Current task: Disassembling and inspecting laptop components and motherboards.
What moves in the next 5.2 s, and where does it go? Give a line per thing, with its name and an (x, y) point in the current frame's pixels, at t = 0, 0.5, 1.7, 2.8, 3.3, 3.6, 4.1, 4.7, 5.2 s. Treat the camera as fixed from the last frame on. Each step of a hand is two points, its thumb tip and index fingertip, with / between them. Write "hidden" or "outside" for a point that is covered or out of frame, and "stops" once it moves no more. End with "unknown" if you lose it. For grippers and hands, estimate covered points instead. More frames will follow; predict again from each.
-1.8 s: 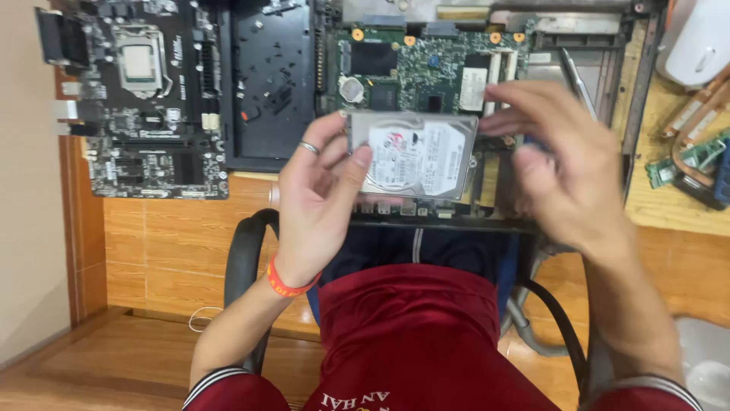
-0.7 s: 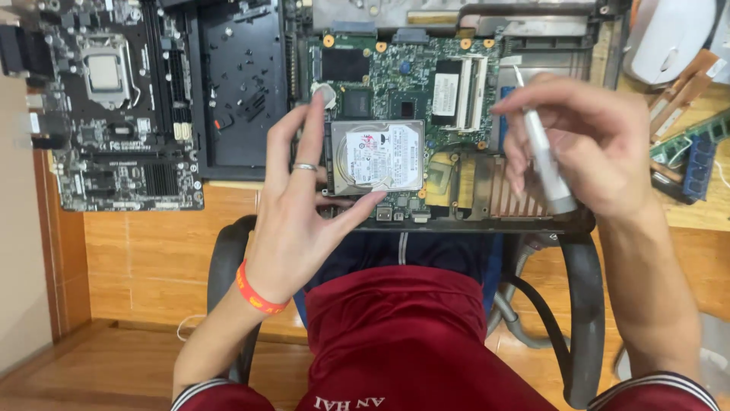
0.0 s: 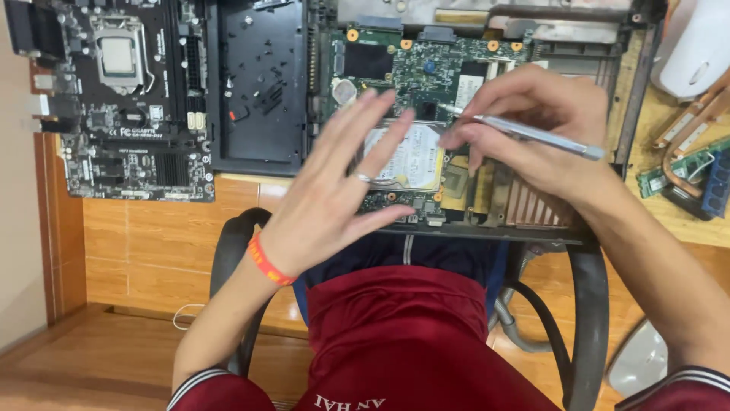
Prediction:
silver laptop hard drive: (398, 155) (398, 155) (398, 155) (398, 155) (396, 156) (394, 170) (413, 209) (416, 244) (407, 225)
silver precision screwdriver handle: (536, 135) (528, 87) (495, 94) (503, 91) (505, 96) (539, 93) (586, 123) (575, 231) (569, 225)
small screwdriver bit: (449, 108) (455, 119) (442, 115) hidden (445, 119) (454, 116) (464, 139) (484, 197) hidden
left hand: (412, 212)/(409, 115) (406, 195)/(394, 103) (408, 189)/(390, 99) (409, 194)/(394, 105) (402, 198)/(382, 94) (399, 211)/(352, 113) (420, 244)/(371, 180) (419, 270)/(346, 237) (420, 277)/(328, 173)
right hand: (471, 121)/(471, 106) (473, 107)/(469, 108) (454, 113)/(459, 107) (456, 112)/(456, 108) (457, 112)/(459, 107) (476, 103)/(472, 104) (527, 124)/(522, 112) (513, 208)/(522, 180) (494, 190)/(494, 173)

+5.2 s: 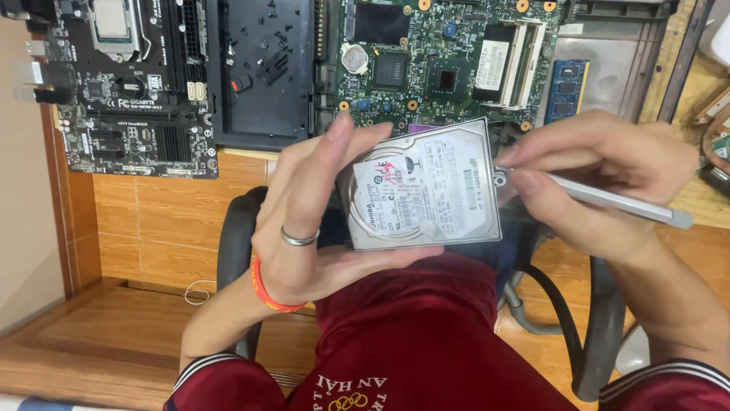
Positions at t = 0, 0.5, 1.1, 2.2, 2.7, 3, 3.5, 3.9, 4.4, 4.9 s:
silver laptop hard drive: (422, 187) (425, 179) (420, 111) (422, 106) (428, 103) (424, 108) (405, 82) stops
silver precision screwdriver handle: (605, 199) (603, 185) (551, 154) (510, 117) (533, 93) (529, 107) (526, 137) (555, 99) (548, 174) (614, 213)
small screwdriver bit: hidden hidden (458, 144) (434, 144) (444, 143) (441, 150) (440, 152) (447, 157) (456, 164) (546, 179)
left hand: (432, 251)/(338, 124) (427, 236)/(363, 136) (423, 162)/(394, 57) (426, 161)/(398, 62) (428, 158)/(404, 67) (434, 165)/(424, 100) (426, 166)/(424, 147) (401, 147)/(389, 131) (442, 173)/(438, 153) (529, 189)/(536, 168)
right hand: (519, 161)/(520, 143) (518, 150)/(523, 133) (483, 155)/(472, 132) (454, 141)/(446, 132) (487, 124)/(467, 116) (486, 136)/(469, 128) (469, 158)/(452, 143) (504, 120)/(485, 115) (487, 186)/(486, 153) (555, 193)/(570, 168)

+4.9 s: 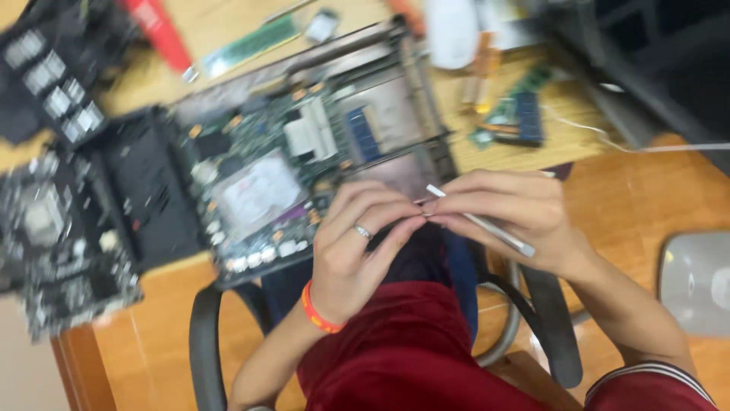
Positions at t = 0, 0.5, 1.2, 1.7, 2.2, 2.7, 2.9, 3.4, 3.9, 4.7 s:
silver precision screwdriver handle: (481, 221) (566, 225) (529, 200) (516, 167) (660, 191) outside outside (473, 184) (406, 168) (391, 155)
black screwdriver bit holder: (51, 82) (51, 82) (51, 82) (51, 82) (51, 82) (51, 82) (51, 82) (112, 72) (158, 96) (117, 120)
small screwdriver bit: (425, 213) (515, 200) (480, 185) (455, 155) (558, 160) (679, 165) outside (422, 175) (354, 166) (341, 143)
left hand: (419, 224)/(411, 209) (501, 208)/(507, 193) (467, 191)/(463, 182) (359, 198)/(363, 195) (310, 225)/(317, 224) (387, 199)/(394, 198) (413, 180)/(420, 174) (139, 96)/(70, 74) (144, 71)/(129, 101) (87, 120)/(72, 110)
right hand: (441, 221)/(436, 201) (523, 216)/(528, 197) (490, 196)/(491, 175) (475, 154)/(472, 141) outside/(728, 112) outside outside (440, 178)/(439, 165) (373, 169)/(365, 157) (352, 147)/(346, 140)

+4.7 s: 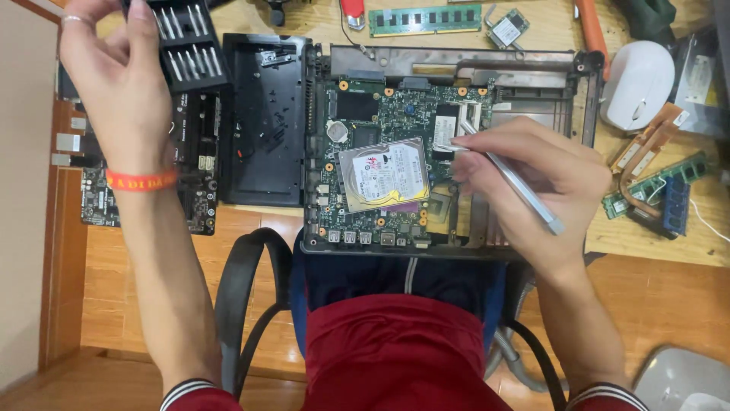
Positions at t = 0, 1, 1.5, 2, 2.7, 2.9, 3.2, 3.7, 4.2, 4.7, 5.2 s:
silver precision screwdriver handle: (512, 178) (464, 223) (466, 226) (489, 188) (490, 199) (497, 204) (498, 205) (529, 208) (485, 237) (538, 221) (534, 216)
black screwdriver bit holder: (182, 40) (370, 145) (366, 146) (402, 145) (418, 156) (426, 164) (423, 164) (413, 166) (410, 166) (419, 172) (432, 177)
small screwdriver bit: (454, 147) (414, 182) (411, 188) hidden hidden hidden hidden hidden hidden hidden hidden
left hand: (140, 29)/(124, 10) (381, 194)/(323, 131) (375, 192)/(317, 132) (393, 183)/(357, 119) (402, 194)/(372, 128) (409, 206)/(378, 138) (405, 209)/(376, 139) (398, 209)/(366, 141) (398, 213)/(359, 145) (393, 211)/(364, 152) (395, 219)/(376, 166)
right hand: (465, 156)/(462, 146) (421, 194)/(435, 177) (420, 206)/(438, 182) (428, 210)/(463, 159) (435, 207)/(453, 157) (438, 218)/(438, 176) (438, 220)/(437, 176) (500, 185)/(504, 177) (450, 215)/(445, 199) (509, 198)/(498, 182) (497, 190)/(505, 169)

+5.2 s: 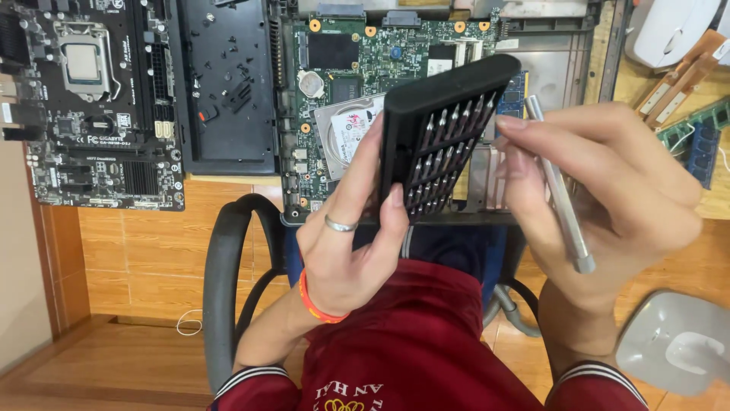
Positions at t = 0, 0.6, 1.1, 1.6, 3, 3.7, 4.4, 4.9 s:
silver precision screwdriver handle: (560, 184) (553, 190) (560, 178) (560, 193) (540, 168) (530, 157) (539, 161) (564, 183)
black screwdriver bit holder: (439, 137) (456, 150) (450, 145) (457, 152) (459, 157) (454, 151) (455, 148) (249, 94)
left hand: (393, 188)/(370, 125) (398, 191)/(383, 155) (393, 191)/(369, 143) (395, 197)/(368, 154) (412, 198)/(393, 154) (411, 193)/(388, 142) (414, 192)/(388, 143) (220, 116)/(191, 80)
right hand: (515, 152)/(528, 127) (501, 157)/(518, 132) (501, 148)/(532, 116) (488, 171)/(531, 136) (465, 150)/(508, 130) (466, 150)/(496, 117) (461, 139)/(492, 128) (484, 169)/(511, 155)

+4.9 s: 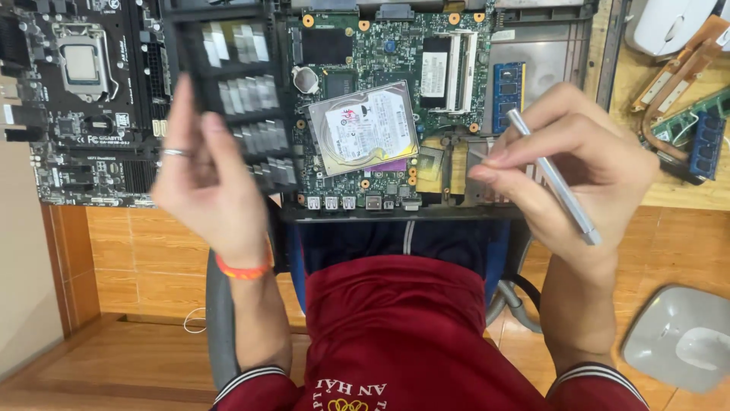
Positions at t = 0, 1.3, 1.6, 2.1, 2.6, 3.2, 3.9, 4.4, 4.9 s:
silver laptop hard drive: (364, 128) (364, 128) (364, 128) (364, 128) (364, 128) (364, 128) (364, 128) (386, 117) (381, 123)
silver precision screwdriver handle: (554, 177) (538, 193) (510, 202) (513, 210) (504, 208) (540, 163) (505, 180) (474, 91) (420, 38)
black screwdriver bit holder: (237, 97) (225, 78) stops
small screwdriver bit: hidden hidden (440, 160) (445, 175) (429, 181) (457, 148) (421, 186) (397, 108) (382, 85)
left hand: (214, 119)/(183, 84) (431, 158)/(441, 133) (421, 159)/(423, 147) (422, 175)/(428, 159) (423, 188)/(421, 142) (390, 159)/(374, 101) (423, 206)/(422, 174) (384, 166)/(354, 78) (383, 167)/(362, 86)
right hand: (475, 165)/(501, 150) (527, 175)/(489, 168) (484, 191)/(483, 161) (489, 193)/(488, 176) (472, 202)/(468, 186) (496, 159)/(498, 138) (466, 188)/(462, 172) (426, 120)/(413, 99) (387, 80)/(386, 66)

